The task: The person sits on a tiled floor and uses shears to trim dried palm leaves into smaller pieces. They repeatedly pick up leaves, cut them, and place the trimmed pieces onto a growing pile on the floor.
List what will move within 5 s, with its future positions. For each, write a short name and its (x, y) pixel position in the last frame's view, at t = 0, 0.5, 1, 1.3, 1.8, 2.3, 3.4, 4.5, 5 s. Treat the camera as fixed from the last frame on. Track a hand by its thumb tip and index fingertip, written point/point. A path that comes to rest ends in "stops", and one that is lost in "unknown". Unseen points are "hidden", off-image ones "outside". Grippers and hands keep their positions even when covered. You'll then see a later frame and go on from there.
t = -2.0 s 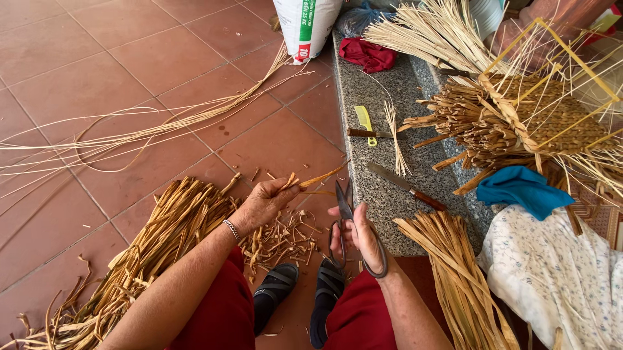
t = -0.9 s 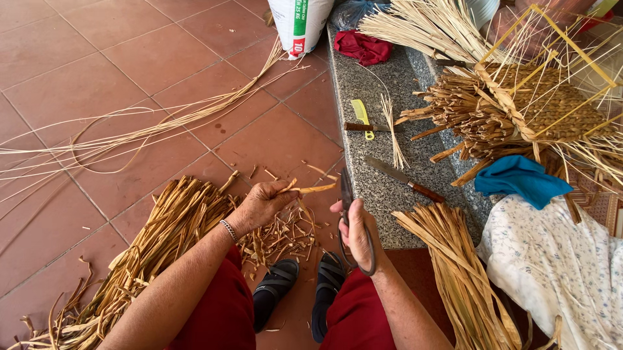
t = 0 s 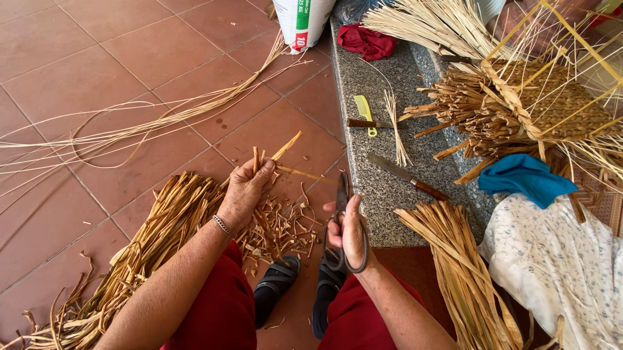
black metal shears: (344, 216) (337, 211) (322, 208) (475, 211) outside outside (304, 184) (280, 176) (275, 173)
small bunch of dried leaves: (253, 175) (287, 181) (298, 189) (415, 197) (464, 284) hidden hidden hidden hidden
left hand: (270, 164)/(274, 172) (279, 151)/(296, 147) (271, 162)/(291, 161) (281, 182)/(284, 158) (279, 189)/(281, 169) (228, 172)/(223, 156) (218, 259)/(206, 256) (250, 218)/(250, 214) (241, 195)/(252, 195)
right hand: (359, 198)/(326, 209) (310, 216)/(316, 199) (302, 207)/(305, 204) (455, 200)/(458, 200) outside/(524, 349) outside (294, 182)/(289, 180) (266, 177)/(262, 180) (256, 182)/(257, 179)

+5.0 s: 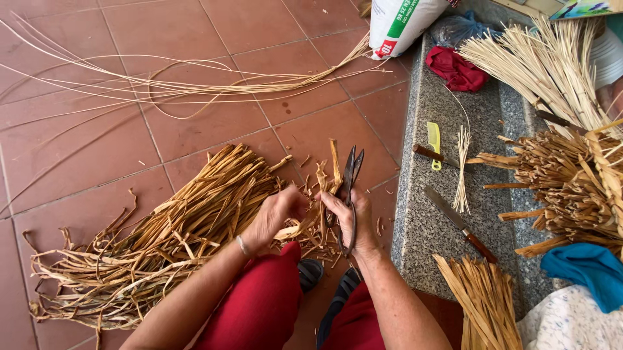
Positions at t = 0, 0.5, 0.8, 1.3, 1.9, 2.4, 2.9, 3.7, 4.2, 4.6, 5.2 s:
black metal shears: (347, 192) (354, 199) (369, 192) (372, 191) (361, 196) (360, 194) (327, 204) (351, 213) (352, 213) (375, 202) (353, 217)
small bunch of dried leaves: (319, 204) (304, 193) (328, 201) (337, 201) (331, 199) (333, 190) (312, 181) (316, 183) (321, 186) (319, 186) (327, 192)
left hand: (300, 201)/(308, 202) (282, 155)/(291, 153) (314, 183)/(325, 170) (323, 218)/(327, 209) (326, 190)/(331, 180) (332, 196)/(331, 192) (310, 159)/(318, 169) (327, 178)/(326, 180) (332, 182)/(333, 184) (330, 186)/(331, 190) (336, 188)/(335, 189)
right hand: (324, 195)/(325, 192) (334, 199)/(335, 197) (351, 190)/(350, 186) (355, 188)/(351, 187) (340, 194)/(343, 190) (342, 189)/(346, 186) (321, 206)/(322, 201) (350, 203)/(330, 204) (353, 204)/(332, 219) (383, 190)/(356, 194) (350, 207)/(336, 207)

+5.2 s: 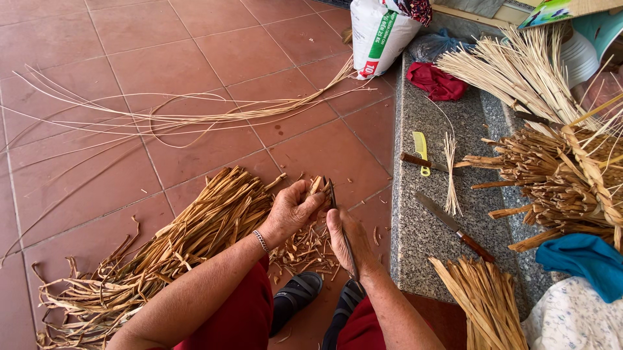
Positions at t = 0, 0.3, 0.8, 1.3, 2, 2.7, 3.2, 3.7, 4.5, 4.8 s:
black metal shears: (340, 222) (341, 223) (340, 224) (351, 215) (337, 226) (337, 223) (351, 209) (434, 197) outside (599, 339)
small bunch of dried leaves: (313, 199) (317, 201) (315, 202) (313, 201) (315, 198) (319, 201) (331, 195) (356, 202) (464, 257) (414, 249)
left hand: (321, 195)/(321, 197) (324, 196)/(325, 202) (323, 196)/(326, 199) (326, 200)/(325, 201) (316, 189)/(316, 190) (321, 195)/(322, 198) (324, 201)/(329, 195) (333, 226)/(333, 225) (332, 212)/(330, 211) (320, 167)/(320, 168)
right hand: (333, 210)/(324, 214) (336, 214)/(325, 223) (341, 216)/(334, 239) (358, 206)/(337, 215) (328, 216)/(329, 228) (335, 214)/(326, 227) (339, 204)/(336, 207) (420, 182)/(417, 191) (621, 314)/(619, 315) (569, 331)/(561, 323)

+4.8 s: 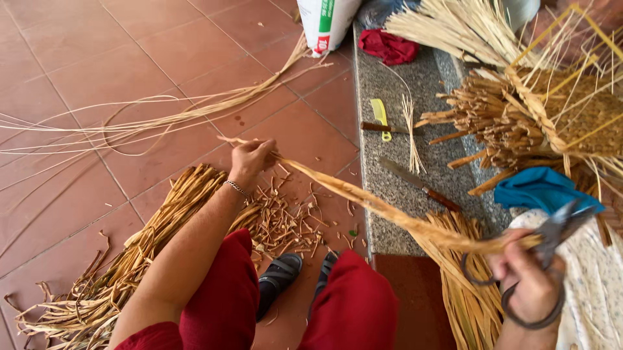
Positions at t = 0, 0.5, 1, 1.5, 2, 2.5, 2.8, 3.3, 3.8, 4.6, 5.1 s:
black metal shears: (540, 248) (423, 233) (337, 221) (340, 214) (325, 218) (345, 210) (344, 209) (354, 205) (337, 213) (320, 216) (338, 213)
small bunch of dried leaves: (370, 202) (266, 229) (248, 205) (249, 214) (251, 221) (248, 221) (245, 214) (245, 216) (245, 209) (244, 211) (235, 210)
left hand: (270, 142)/(272, 144) (204, 126)/(188, 119) (275, 164)/(282, 166) (285, 183)/(295, 174) (293, 193)/(301, 185) (290, 189)/(297, 182) (278, 179)/(284, 179) (284, 191)/(286, 185) (273, 173)/(276, 169) (261, 174)/(261, 180) (253, 172)/(253, 179)
right hand: (515, 247)/(509, 242) (347, 318)/(343, 312) (339, 215)/(325, 213) (342, 204)/(327, 203) (327, 209)/(312, 210) (355, 199)/(332, 205) (353, 194)/(331, 198) (362, 191)/(338, 201) (347, 198)/(321, 203) (333, 202)/(308, 204) (346, 204)/(328, 199)

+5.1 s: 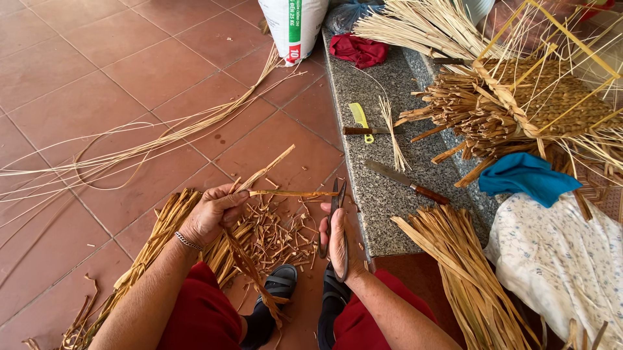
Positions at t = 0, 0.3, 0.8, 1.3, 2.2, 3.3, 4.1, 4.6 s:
black metal shears: (334, 222) (341, 221) (315, 208) (342, 181) outside hidden (274, 208) (280, 202)
small bunch of dried leaves: (228, 231) (235, 231) (285, 220) (312, 212) (472, 316) hidden hidden hidden
left hand: (244, 192)/(244, 199) (248, 189)/(253, 193) (282, 189)/(309, 183) (297, 198)/(292, 170) (276, 201)/(272, 184) (157, 235)/(151, 229) (197, 258)/(190, 249) (195, 248)/(186, 242)
right hand: (341, 212)/(322, 209) (352, 207)/(326, 213) (297, 207)/(297, 206) (326, 175)/(329, 189) outside (515, 275)/(505, 268) (263, 204)/(258, 202) (267, 200)/(263, 197)

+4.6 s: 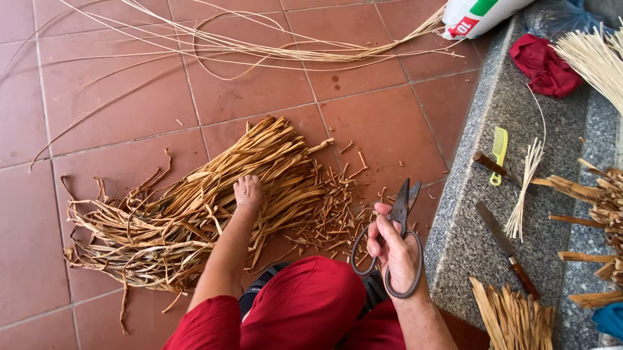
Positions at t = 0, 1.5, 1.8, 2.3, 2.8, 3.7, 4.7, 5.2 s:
black metal shears: (396, 228) (406, 208) (388, 219) (414, 212) (417, 215) (383, 239) (392, 236) (361, 236)
small bunch of dried leaves: hidden (367, 182) (374, 182) (384, 197) (395, 192) (356, 188) (359, 194) (337, 187)
left hand: (262, 187)/(256, 176) (352, 199)/(356, 198) (361, 199)/(366, 199) (362, 219)/(364, 213) (381, 212)/(389, 207) (371, 199)/(370, 201) (369, 212)/(373, 209) (338, 193)/(342, 197)
right hand: (385, 218)/(378, 208) (377, 205)/(395, 193) (372, 212)/(386, 201) (388, 202)/(405, 193) (393, 209)/(406, 201) (385, 232)/(369, 234) (402, 227)/(378, 234) (366, 244)/(345, 237)

